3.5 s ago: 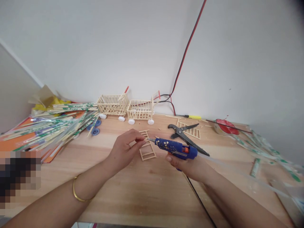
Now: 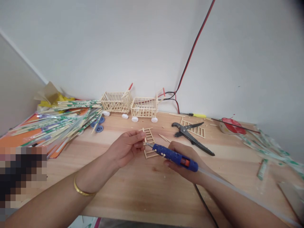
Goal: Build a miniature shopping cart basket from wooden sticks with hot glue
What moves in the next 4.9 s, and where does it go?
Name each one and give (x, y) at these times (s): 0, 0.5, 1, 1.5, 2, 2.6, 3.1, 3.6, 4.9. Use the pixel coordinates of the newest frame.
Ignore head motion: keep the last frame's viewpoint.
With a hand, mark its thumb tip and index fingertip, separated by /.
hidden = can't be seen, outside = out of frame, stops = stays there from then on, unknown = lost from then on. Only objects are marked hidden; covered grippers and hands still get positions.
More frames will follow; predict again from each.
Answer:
blue hot glue gun: (175, 157) (176, 144) (198, 141) (210, 153) stops
short wooden stick: (144, 136) (144, 135) (144, 132) (146, 138) (148, 142) (149, 145) (149, 146) (148, 146) hidden
left hand: (147, 133)/(145, 139) (147, 134)/(145, 138) (148, 136)/(147, 133) (152, 143)/(146, 137) (151, 145)/(145, 139) (142, 147)/(147, 148) (143, 148)/(146, 150) (142, 148)/(146, 151) (142, 134)/(141, 136)
right hand: (165, 162)/(171, 160) (171, 151)/(177, 146) (197, 151)/(202, 146) (197, 150)/(193, 145) (152, 145)/(153, 146) (155, 146)/(153, 148) (153, 146)/(152, 148) (152, 147)/(150, 148) (180, 120)/(159, 124)

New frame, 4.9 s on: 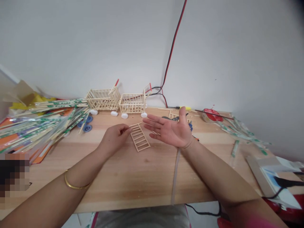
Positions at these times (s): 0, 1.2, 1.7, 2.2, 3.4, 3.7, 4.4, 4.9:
ladder-shaped wooden stick panel: (139, 137) (137, 134) (140, 132) (140, 128) (136, 124) (137, 124) (134, 122) (139, 119)
left hand: (132, 129)/(132, 131) (128, 124)/(125, 125) (131, 124)/(128, 124) (140, 137)/(141, 127) (143, 134)/(139, 139) (143, 135)/(140, 139) (141, 133)/(140, 130) (132, 122)/(134, 123)
right hand: (165, 112)/(147, 118) (154, 141)/(153, 139) (148, 139)/(149, 139) (149, 134)/(149, 135) (147, 132)/(146, 132) (148, 131)/(146, 132) (148, 130)/(145, 129) (151, 126)/(150, 126)

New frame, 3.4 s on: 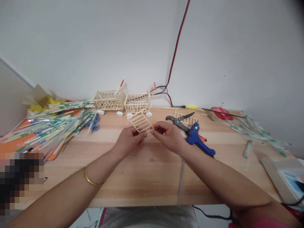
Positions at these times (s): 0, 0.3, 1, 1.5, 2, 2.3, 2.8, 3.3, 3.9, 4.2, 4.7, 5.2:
ladder-shaped wooden stick panel: (141, 124) (141, 123) (139, 121) (144, 119) (142, 127) (145, 129) (145, 129) (145, 127) (136, 121) (135, 121) (136, 123) (120, 110)
left hand: (148, 133)/(144, 138) (148, 135)/(145, 138) (146, 132)/(144, 130) (137, 122)/(138, 122) (138, 124)/(140, 123) (141, 127)/(143, 124) (144, 128)/(147, 126) (143, 127)/(142, 123) (139, 127)/(134, 116) (138, 127)/(133, 113) (139, 129)/(135, 115) (119, 111)/(119, 109)
right hand: (152, 131)/(151, 131) (152, 131)/(151, 131) (153, 129)/(150, 128) (156, 126)/(155, 126) (150, 136)/(150, 126) (150, 135)/(149, 129) (151, 133)/(150, 132) (149, 141)/(150, 125) (164, 121)/(165, 122) (179, 107)/(175, 111) (153, 136)/(149, 126) (166, 117)/(163, 117)

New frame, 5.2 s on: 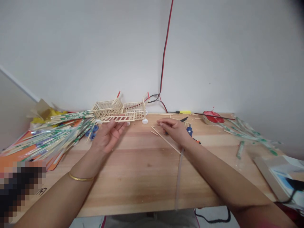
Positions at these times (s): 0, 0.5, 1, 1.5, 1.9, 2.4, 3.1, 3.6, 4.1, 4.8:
ladder-shaped wooden stick panel: (117, 118) (127, 128) (142, 155) (136, 142) (132, 139) (132, 135) (124, 128) (103, 124) (121, 132) (128, 137)
black cutting pliers: (183, 120) (183, 120) (183, 120) (183, 120) (183, 120) (183, 120) (183, 120) (183, 120) (183, 120) (174, 127)
left hand: (116, 119)/(116, 118) (123, 125)/(130, 124) (143, 155)/(149, 144) (135, 137)/(140, 132) (128, 131)/(140, 131) (126, 127)/(137, 127) (115, 120)/(129, 119) (91, 113)/(114, 110) (115, 126)/(129, 123) (127, 131)/(135, 127)
right hand: (160, 123)/(157, 123) (183, 107)/(182, 103) (204, 99)/(207, 106) (181, 111)/(176, 108) (164, 123)/(171, 133) (149, 150)/(147, 143) (149, 144)/(151, 150) (167, 120)/(169, 128) (165, 143)/(172, 142) (178, 132)/(180, 130)

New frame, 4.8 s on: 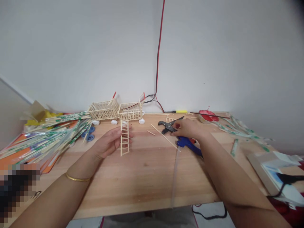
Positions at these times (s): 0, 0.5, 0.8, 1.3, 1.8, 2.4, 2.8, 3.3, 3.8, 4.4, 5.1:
blue hot glue gun: (187, 143) (187, 143) (205, 149) (205, 157) stops
ladder-shaped wooden stick panel: (124, 137) (125, 139) (125, 139) (127, 138) (126, 138) (131, 142) (132, 141) (136, 137) (137, 135) (137, 135) (141, 140)
ladder-shaped wooden stick panel: (171, 121) (171, 121) (171, 121) (171, 121) (172, 121) (172, 122) (159, 119) (137, 144) (136, 143) (136, 143) (136, 150)
black cutting pliers: (171, 127) (172, 122) (182, 129) (185, 140) stops
left hand: (123, 131)/(131, 128) (124, 132)/(132, 128) (123, 132)/(131, 129) (127, 133)/(131, 129) (130, 135)/(126, 124) (132, 136)/(129, 132) (132, 137)/(128, 137) (135, 138)/(133, 137) (136, 138)/(134, 136) (135, 140)/(133, 138) (131, 143)/(132, 144)
right hand: (174, 132)/(176, 130) (178, 130)/(179, 129) (193, 137)/(193, 138) (185, 123)/(186, 125) (177, 126)/(178, 128) (175, 128)/(175, 121) (167, 129)/(166, 115) (146, 152)/(142, 138) (145, 151)/(141, 136) (149, 143)/(142, 137) (145, 150)/(144, 146)

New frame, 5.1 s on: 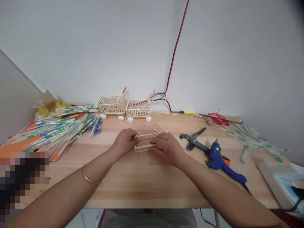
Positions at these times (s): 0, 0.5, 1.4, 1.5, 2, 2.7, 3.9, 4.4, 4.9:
right hand: (151, 148)/(151, 144) (154, 147)/(154, 142) (155, 144)/(153, 144) stops

